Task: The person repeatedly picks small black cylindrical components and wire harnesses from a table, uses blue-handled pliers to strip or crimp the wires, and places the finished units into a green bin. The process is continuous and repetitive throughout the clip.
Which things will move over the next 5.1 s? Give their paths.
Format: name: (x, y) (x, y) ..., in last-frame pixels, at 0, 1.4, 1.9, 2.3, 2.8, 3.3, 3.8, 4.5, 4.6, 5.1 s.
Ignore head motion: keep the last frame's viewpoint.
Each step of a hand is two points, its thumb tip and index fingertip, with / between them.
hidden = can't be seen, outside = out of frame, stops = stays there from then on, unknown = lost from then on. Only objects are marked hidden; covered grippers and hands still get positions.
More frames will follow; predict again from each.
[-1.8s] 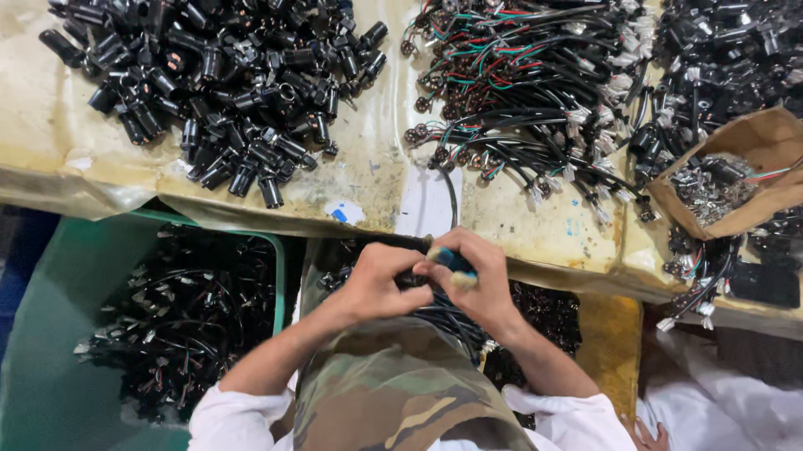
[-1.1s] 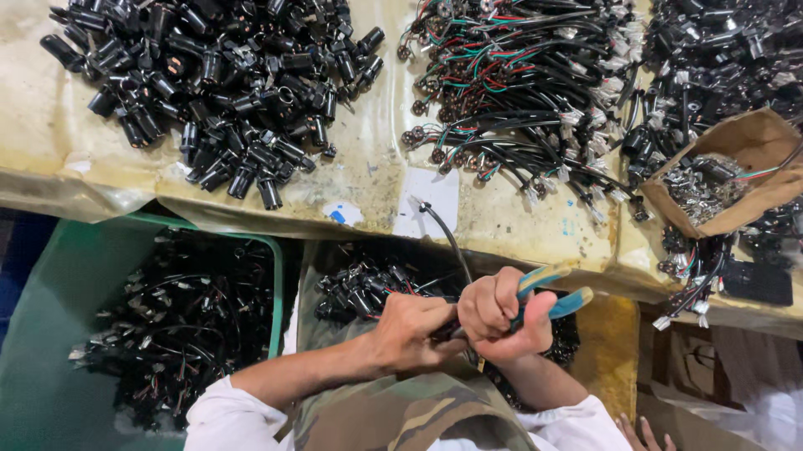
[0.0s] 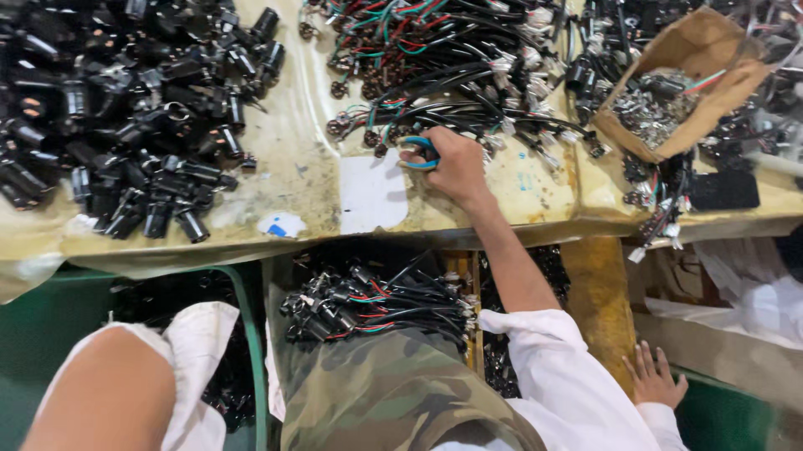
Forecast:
blue-handled pliers: (420, 154) (416, 165) (406, 159) (385, 140) (361, 189) (353, 208) (352, 216) (413, 310) (409, 302) (473, 319)
black cylindrical component: hidden hidden hidden hidden (277, 88) (276, 193) (268, 235) (376, 319) (379, 320) (403, 356)
black wire harness: hidden hidden hidden (419, 129) (408, 150) (394, 155) (396, 166) (356, 231) (351, 242) (394, 268)
left hand: (282, 312)/(278, 262) (306, 226)/(294, 188) (262, 228)/(245, 189) (281, 36)/(235, 12) (296, 103)/(277, 78) (300, 209)/(282, 181) (260, 225)/(283, 225) (401, 337)/(393, 317) (393, 333)/(385, 317) (425, 370)/(405, 357)
right hand: (401, 155)/(422, 144) (400, 164)/(420, 154) (394, 156)/(409, 145) (382, 139)/(392, 121) (374, 193)/(354, 171) (352, 200)/(353, 186) (371, 223)/(353, 201) (400, 322)/(393, 304) (377, 317)/(374, 302) (488, 338)/(451, 341)

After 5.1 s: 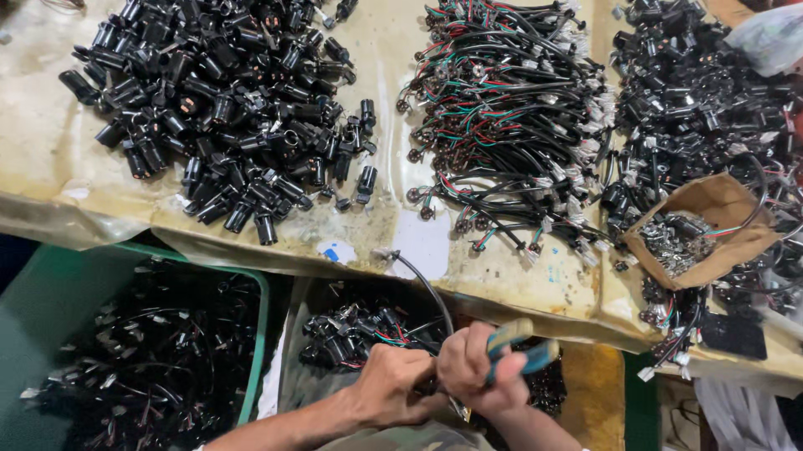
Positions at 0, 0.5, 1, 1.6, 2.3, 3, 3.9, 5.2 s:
blue-handled pliers: (514, 352) (536, 212) (489, 173) (523, 174) (547, 291) (499, 211) (430, 248) (436, 289)
black cylindrical component: (427, 382) (399, 354) hidden hidden hidden hidden hidden hidden
black wire harness: (437, 298) (457, 311) (425, 336) hidden hidden hidden hidden hidden
black cylindrical component: hidden hidden hidden hidden hidden (389, 137) (373, 239) (395, 303)
black wire harness: hidden hidden hidden hidden hidden hidden (478, 206) (436, 238)
wire harness with black end: hidden hidden hidden (496, 161) (493, 264) hidden hidden hidden
left hand: (444, 402)/(428, 384) (424, 375)/(430, 363) (392, 353)/(392, 344) (415, 318)/(418, 317) (443, 234)/(452, 229) (393, 149)/(390, 119) (360, 220)/(381, 232) (414, 323)/(416, 306)
right hand: (529, 368)/(487, 370) (513, 223)/(504, 228) (467, 179)/(487, 179) (494, 180)/(503, 180) (522, 285)/(532, 279) (477, 212)/(495, 206) (425, 259)/(432, 234) (408, 300)/(421, 290)

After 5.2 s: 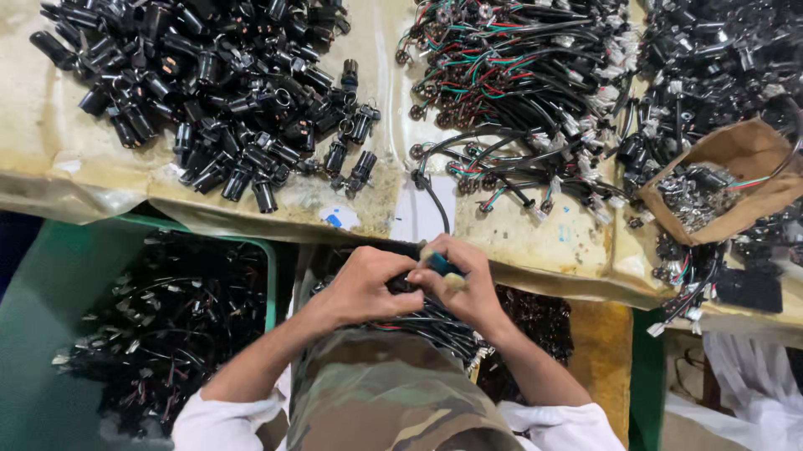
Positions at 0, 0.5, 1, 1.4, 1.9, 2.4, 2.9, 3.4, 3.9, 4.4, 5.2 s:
blue-handled pliers: (443, 268) (528, 322) (459, 179) (426, 225) (418, 223) (464, 269) (462, 288) (544, 306) (524, 245) (487, 184) (433, 216)
black cylindrical component: (401, 283) (436, 342) (376, 305) hidden hidden hidden hidden hidden hidden hidden hidden
black wire harness: (443, 215) (448, 262) (431, 327) hidden hidden hidden hidden hidden hidden hidden hidden
black cylindrical component: (363, 167) (363, 167) (363, 167) (377, 171) (403, 248) (399, 276) (418, 302) (444, 336) (376, 346) hidden hidden
black wire harness: hidden hidden (516, 168) (477, 180) (471, 189) (465, 207) (455, 222) (441, 253) (449, 312) hidden hidden
left hand: (421, 303)/(424, 285) (462, 352)/(444, 335) (387, 333)/(403, 304) (385, 184)/(373, 169) (423, 267)/(419, 244) (402, 274)/(417, 280) (432, 326)/(433, 307) (451, 348)/(445, 331) (401, 373)/(414, 358) (322, 185)/(323, 159) (511, 34)/(506, 5)
right hand: (415, 280)/(427, 270) (528, 328)/(491, 337) (473, 175)/(473, 167) (428, 237)/(429, 218) (416, 238)/(426, 216) (440, 269)/(447, 262) (450, 300)/(455, 284) (561, 321)/(513, 326) (490, 249)/(496, 240) (488, 169)/(492, 164) (427, 223)/(436, 206)

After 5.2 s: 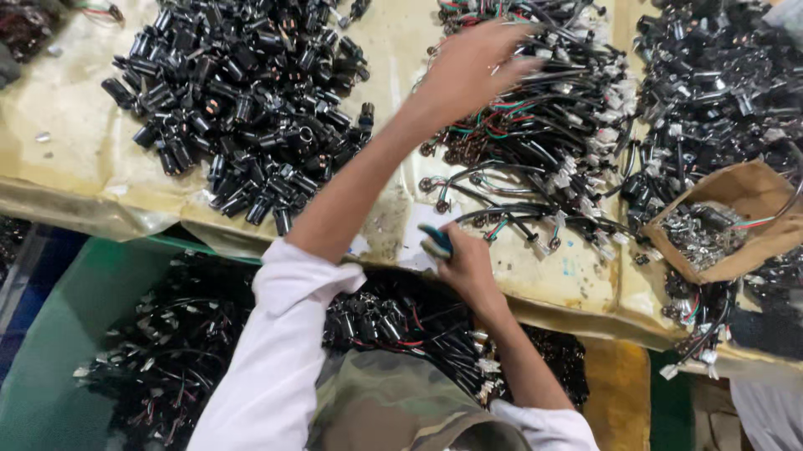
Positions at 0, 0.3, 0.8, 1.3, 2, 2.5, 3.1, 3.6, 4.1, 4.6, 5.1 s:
blue-handled pliers: (435, 243) (421, 248) (435, 256) (546, 320) (530, 323) (516, 189) (444, 253) (432, 258) (565, 326) (471, 306) (508, 351)
black cylindrical component: hidden (374, 130) (406, 196) (426, 298) (443, 362) (393, 347) hidden hidden hidden hidden hidden
black wire harness: (489, 213) (490, 215) (494, 218) (470, 223) (453, 280) (429, 352) hidden hidden hidden hidden hidden
black cylindrical component: hidden hidden hidden (370, 163) (370, 163) (370, 163) (368, 156) (391, 232) (409, 294) (399, 299) (410, 333)
black wire harness: hidden hidden hidden hidden hidden hidden hidden (500, 229) (518, 179) (420, 247) (458, 274)
left hand: (506, 79)/(501, 54) (367, 135)/(363, 129) (423, 215)/(422, 189) (436, 316)/(442, 299) (456, 378)/(441, 357) (389, 368)/(414, 345) (389, 177)/(372, 166) (402, 224)/(418, 225) (436, 318)/(444, 294) (427, 327)/(427, 311) (452, 368)/(436, 347)
right hand: (430, 250)/(439, 233) (431, 258)/(428, 238) (427, 257)/(443, 249) (467, 314)/(484, 296) (552, 345)/(504, 351) (487, 200)/(504, 198) (451, 262)/(453, 243) (434, 264)/(441, 250) (503, 327)/(512, 299) (440, 314)/(453, 300) (504, 365)/(485, 359)

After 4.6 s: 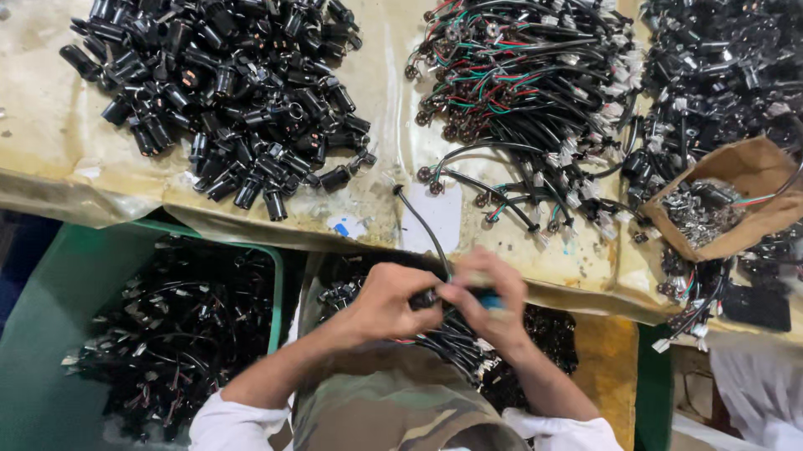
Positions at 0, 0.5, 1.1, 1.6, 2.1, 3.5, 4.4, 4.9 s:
blue-handled pliers: (486, 297) (526, 344) (466, 200) (455, 222) (456, 241) (454, 237) (465, 302) (542, 315)
black cylindrical component: (424, 298) (437, 334) hidden hidden hidden hidden hidden hidden
black wire harness: (430, 234) (468, 262) hidden hidden hidden hidden hidden hidden
black cylindrical component: (333, 179) (333, 179) (333, 179) (355, 182) (378, 228) (413, 266) (412, 306) (448, 343)
black wire harness: (483, 145) (483, 145) (503, 146) (512, 169) (489, 171) (501, 177) (422, 260) (443, 279)
left hand: (437, 316)/(436, 299) (462, 357)/(446, 336) (382, 287)/(394, 255) (380, 195)/(363, 172) (383, 223)/(398, 223) (430, 287)/(435, 270) (432, 330)/(425, 314) (453, 356)/(445, 339)
right hand: (454, 306)/(466, 290) (525, 360)/(500, 350) (455, 202)/(452, 189) (470, 229)/(451, 204) (463, 243)/(452, 227) (446, 236)/(455, 224) (432, 307)/(443, 296) (566, 341)/(512, 327)

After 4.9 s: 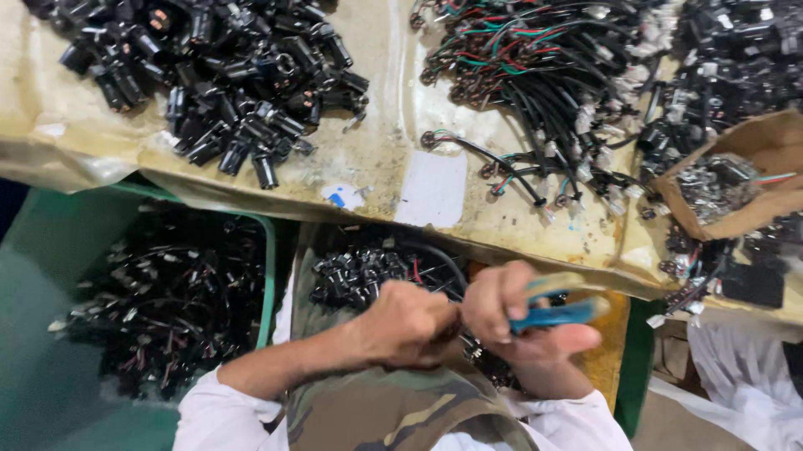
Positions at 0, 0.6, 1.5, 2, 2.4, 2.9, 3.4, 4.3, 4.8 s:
blue-handled pliers: (552, 304) (584, 296) (487, 164) (486, 165) (483, 165) (485, 165) (485, 166) (426, 199) (439, 207)
black cylindrical component: (449, 331) (466, 320) hidden hidden hidden hidden hidden hidden hidden
black wire harness: (445, 261) (473, 276) hidden hidden hidden hidden hidden hidden hidden
black cylindrical component: hidden hidden hidden hidden hidden hidden hidden (376, 118) (407, 209)
black wire harness: (489, 157) (489, 157) (468, 149) (468, 151) (463, 150) (463, 148) (465, 152) (498, 188) (521, 201)
left hand: (451, 336)/(444, 319) (477, 345)/(469, 325) (456, 364)/(464, 384) (499, 381)/(483, 395) (507, 380)/(476, 374) (488, 335)/(452, 355) (460, 297)/(436, 305) (389, 137)/(375, 108) (429, 220)/(412, 187)
right hand: (578, 335)/(517, 314) (588, 299)/(546, 309) (474, 151)/(487, 156) (471, 153)/(489, 158) (470, 153)/(487, 158) (472, 153)/(487, 155) (471, 156)/(487, 160) (423, 211)/(432, 194) (435, 222)/(446, 194)

